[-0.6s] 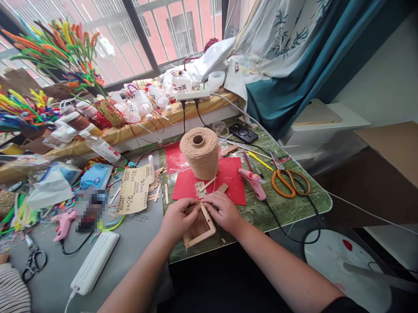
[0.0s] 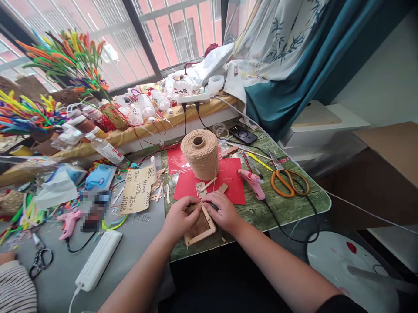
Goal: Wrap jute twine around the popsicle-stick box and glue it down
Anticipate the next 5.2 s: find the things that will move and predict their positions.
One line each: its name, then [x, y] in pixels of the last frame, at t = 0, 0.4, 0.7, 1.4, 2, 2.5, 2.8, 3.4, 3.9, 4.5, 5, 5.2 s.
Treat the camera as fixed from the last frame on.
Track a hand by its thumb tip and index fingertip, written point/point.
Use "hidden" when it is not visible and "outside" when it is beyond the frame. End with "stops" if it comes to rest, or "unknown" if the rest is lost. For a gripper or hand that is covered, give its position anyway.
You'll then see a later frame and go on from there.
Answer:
left hand: [200, 207]/[200, 205] [199, 208]/[201, 206] [191, 214]/[192, 208] [178, 217]/[180, 216] [178, 216]/[180, 216] [208, 247]/[197, 203] [208, 235]/[201, 200] [201, 235]/[184, 204] [196, 239]/[180, 211] [195, 245]/[182, 212] stops

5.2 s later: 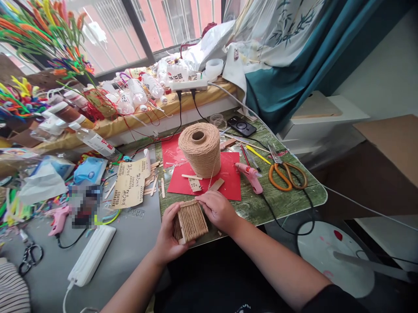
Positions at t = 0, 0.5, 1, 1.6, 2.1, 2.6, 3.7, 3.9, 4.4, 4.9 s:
popsicle-stick box: [190, 222] [190, 221] [190, 221] [191, 220] [190, 219] [187, 211] [192, 213] [188, 212] [187, 215] [189, 209]
left hand: [192, 239]/[178, 206] [193, 239]/[174, 202] [192, 242]/[176, 204] [194, 241]/[176, 204] [191, 239]/[177, 202] [185, 228]/[174, 197] [195, 230]/[180, 193] [191, 229]/[172, 193] [186, 238]/[169, 196] [182, 229]/[173, 192]
right hand: [201, 203]/[193, 200] [202, 203]/[195, 200] [201, 202]/[194, 200] [201, 201]/[193, 197] [201, 199]/[193, 197] [200, 213]/[196, 187] [201, 223]/[195, 190] [203, 207]/[195, 189] [206, 197]/[197, 191] [210, 219]/[201, 185]

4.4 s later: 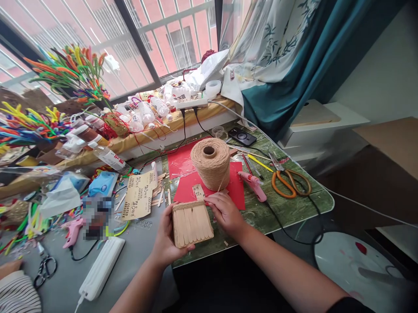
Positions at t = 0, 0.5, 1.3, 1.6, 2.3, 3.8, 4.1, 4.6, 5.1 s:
popsicle-stick box: [193, 223] [195, 217] [199, 213] [202, 210] [199, 215] [201, 216] [203, 217] [200, 217] [195, 214]
left hand: [193, 247]/[175, 205] [189, 238]/[179, 201] [191, 229]/[181, 200] [194, 227]/[182, 191] [204, 230]/[191, 195] [202, 243]/[195, 220] [206, 239]/[194, 214] [206, 233]/[185, 202] [193, 231]/[181, 199]
right hand: [211, 205]/[202, 200] [215, 227]/[205, 194] [211, 235]/[208, 191] [202, 235]/[208, 190] [199, 235]/[205, 194] [216, 208]/[210, 202] [216, 208]/[211, 204] [216, 208]/[205, 194] [213, 217]/[203, 194]

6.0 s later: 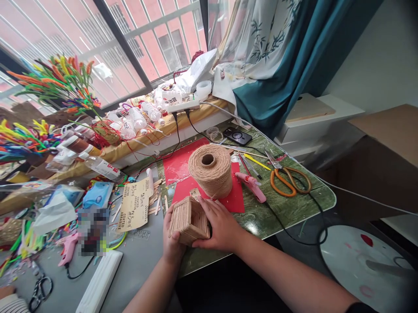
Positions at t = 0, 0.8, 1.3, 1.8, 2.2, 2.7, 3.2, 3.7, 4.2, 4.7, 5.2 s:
popsicle-stick box: [190, 221] [201, 225] [197, 229] [196, 227] [194, 230] [197, 229] [197, 228] [197, 226] [201, 226] [201, 228] [200, 234]
left hand: [177, 232]/[176, 205] [188, 215]/[190, 207] [183, 213]/[184, 214] [181, 215]/[187, 211] [180, 219]/[183, 216] [183, 215]/[186, 215] [184, 220]/[186, 217] [184, 218]/[185, 219] [185, 218]/[187, 218] [186, 219]/[188, 219] [188, 221]/[190, 219]
right hand: [193, 251]/[199, 197] [211, 242]/[196, 204] [213, 241]/[187, 210] [214, 239]/[191, 211] [213, 238]/[193, 215] [213, 240]/[191, 213] [214, 240]/[190, 211] [209, 232]/[208, 216] [202, 213]/[203, 204] [203, 215]/[203, 209] [191, 219]/[187, 216]

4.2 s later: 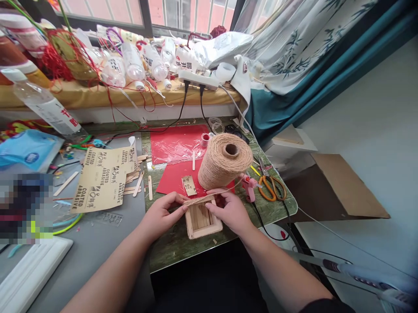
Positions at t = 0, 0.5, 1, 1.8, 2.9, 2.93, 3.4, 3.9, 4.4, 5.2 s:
popsicle-stick box: [203, 217] [204, 220] [205, 226] [204, 225] [204, 223] [203, 223] [199, 219] [201, 226] [204, 231] [210, 235]
left hand: [187, 207]/[186, 207] [189, 208]/[188, 208] [191, 211]/[189, 209] [187, 207]/[189, 206] [195, 251]/[196, 199] [196, 249]/[196, 199] [193, 239]/[190, 206] [192, 257]/[194, 202] [198, 204]/[200, 205] [208, 209]/[205, 213]
right hand: [207, 204]/[207, 195] [206, 206]/[207, 200] [196, 209]/[192, 205] [194, 209]/[190, 206] [213, 205]/[210, 200] [212, 205]/[211, 201] [216, 211]/[210, 206] [214, 207]/[208, 202] [210, 210]/[205, 206] [210, 218]/[204, 206]

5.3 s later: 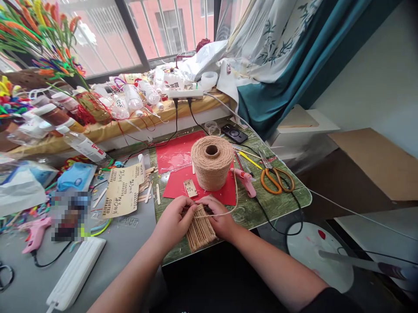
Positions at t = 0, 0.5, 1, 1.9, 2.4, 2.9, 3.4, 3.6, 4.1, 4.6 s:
left hand: [195, 206]/[194, 210] [193, 207]/[191, 210] [189, 217]/[184, 217] [191, 222]/[184, 226] [192, 221]/[184, 225] [192, 220]/[183, 225] [186, 223]/[186, 224] [183, 226]/[186, 225] [179, 224]/[184, 224] [179, 225]/[184, 225]
right hand: [200, 213]/[195, 204] [199, 212]/[194, 203] [194, 214]/[186, 205] [210, 210]/[209, 204] [209, 211]/[211, 206] [209, 211]/[214, 206] [213, 209]/[209, 206] [213, 210]/[207, 206] [203, 213]/[201, 209] [202, 213]/[204, 208]

